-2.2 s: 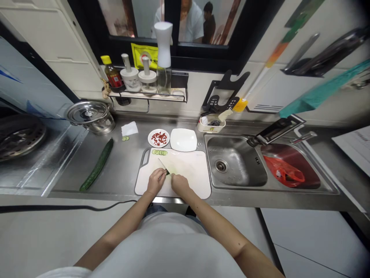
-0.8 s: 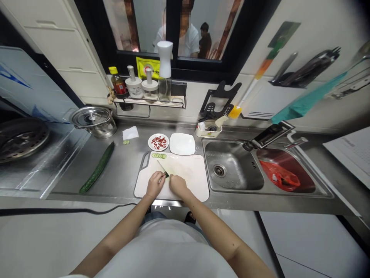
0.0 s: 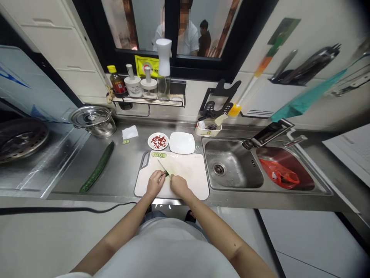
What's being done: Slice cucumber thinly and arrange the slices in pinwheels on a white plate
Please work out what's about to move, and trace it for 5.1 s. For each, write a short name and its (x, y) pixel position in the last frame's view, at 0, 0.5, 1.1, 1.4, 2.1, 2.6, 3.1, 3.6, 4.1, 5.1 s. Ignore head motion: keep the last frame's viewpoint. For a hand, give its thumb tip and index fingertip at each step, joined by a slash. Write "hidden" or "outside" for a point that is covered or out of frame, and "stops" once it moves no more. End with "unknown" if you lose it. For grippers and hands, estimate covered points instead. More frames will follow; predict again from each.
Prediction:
kitchen knife with black handle: (166, 171) (175, 181) (180, 182) (185, 182) (186, 181) (188, 181) (191, 182) (190, 182) (190, 181) (186, 177)
thin cucumber slice: hidden hidden hidden (180, 177) (179, 175) (177, 168) (168, 158) (166, 156) stops
left hand: (164, 175)/(166, 175) (164, 175)/(166, 174) (164, 175)/(165, 173) (163, 175)/(165, 174) (177, 173)/(178, 170) (175, 167)/(175, 167) (165, 158)/(165, 156) (163, 155)/(164, 153) (163, 155)/(165, 154) (161, 172)/(162, 172)
right hand: (174, 180)/(172, 179) (182, 190)/(180, 190) (189, 192)/(188, 190) (195, 186)/(192, 180) (193, 184)/(191, 175) (197, 185)/(194, 175) (202, 187)/(198, 178) (200, 188)/(199, 178) (199, 188)/(198, 178) (194, 184)/(192, 178)

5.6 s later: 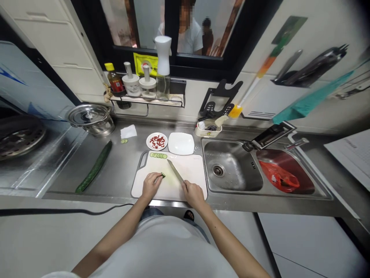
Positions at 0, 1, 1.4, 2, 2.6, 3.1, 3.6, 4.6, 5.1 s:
kitchen knife with black handle: (179, 176) (171, 179) (172, 183) (171, 182) (168, 179) (167, 177) (163, 172) (164, 172) (161, 169)
right hand: (184, 183)/(184, 186) (177, 188)/(177, 190) (180, 193)/(179, 193) (180, 193)/(177, 192) (176, 189)/(175, 189) (174, 186)/(173, 186) (171, 181)/(169, 181) (170, 180)/(169, 181) (168, 177)/(166, 177)

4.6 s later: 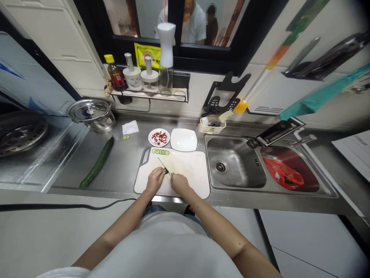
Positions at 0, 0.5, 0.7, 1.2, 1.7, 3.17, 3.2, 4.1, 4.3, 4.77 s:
kitchen knife with black handle: (166, 169) (164, 166) (162, 163) (173, 177) (164, 166) (182, 178) (182, 178) (187, 180) (189, 180) (193, 181)
thin cucumber slice: hidden hidden hidden hidden hidden (181, 173) (181, 173) (183, 172) (176, 162) (169, 153)
left hand: (164, 172)/(167, 172) (164, 172)/(166, 172) (163, 172)/(166, 172) (164, 172)/(166, 172) (164, 171)/(163, 168) (162, 172)/(163, 169) (162, 172)/(163, 169) (182, 170)/(182, 169) (175, 161)/(174, 160) (167, 153)/(168, 152)
right hand: (173, 177)/(172, 178) (171, 174)/(169, 174) (168, 171)/(167, 172) (182, 187)/(179, 186) (172, 174)/(171, 175) (189, 187)/(189, 180) (189, 187)/(189, 179) (192, 186)/(191, 175) (195, 188)/(195, 178) (199, 189)/(199, 180)

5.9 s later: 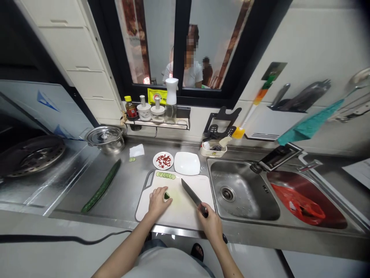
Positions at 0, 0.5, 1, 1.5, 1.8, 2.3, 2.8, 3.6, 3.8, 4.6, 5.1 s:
kitchen knife with black handle: (196, 200) (196, 198) (195, 198) (194, 197) (196, 197) (199, 200) (196, 201) (183, 207) (183, 206) (181, 205) (180, 204)
short cucumber end piece: (166, 195) (147, 178) (139, 171) stops
thin cucumber slice: (173, 177) (173, 177) (173, 177) (173, 177) (173, 177) (173, 177) (169, 191) stops
left hand: (169, 197)/(168, 188) (150, 178)/(146, 173) (141, 172)/(137, 167) (144, 172)/(139, 166) (168, 179)/(169, 175) (171, 178)/(173, 176) (169, 188)/(172, 189) (164, 190)/(165, 190) stops
right hand: (200, 209)/(199, 204) (199, 208)/(200, 206) (198, 207)/(199, 206) (198, 206)/(199, 205) (199, 205)/(198, 205) (202, 209)/(200, 208) (200, 209)/(198, 208) (192, 215)/(191, 217) (191, 214)/(190, 215) (191, 214)/(190, 215) (191, 214)/(188, 212)

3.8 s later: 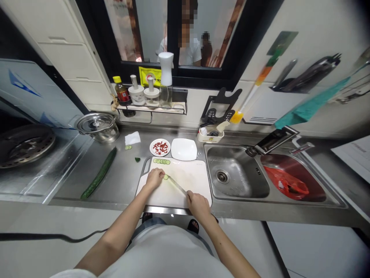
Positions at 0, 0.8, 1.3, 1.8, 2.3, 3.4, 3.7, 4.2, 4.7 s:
right hand: (189, 196)/(188, 197) (189, 196)/(188, 196) (189, 196)/(186, 194) (189, 195)/(185, 194) (188, 194)/(185, 193) (186, 193)/(183, 191) unknown

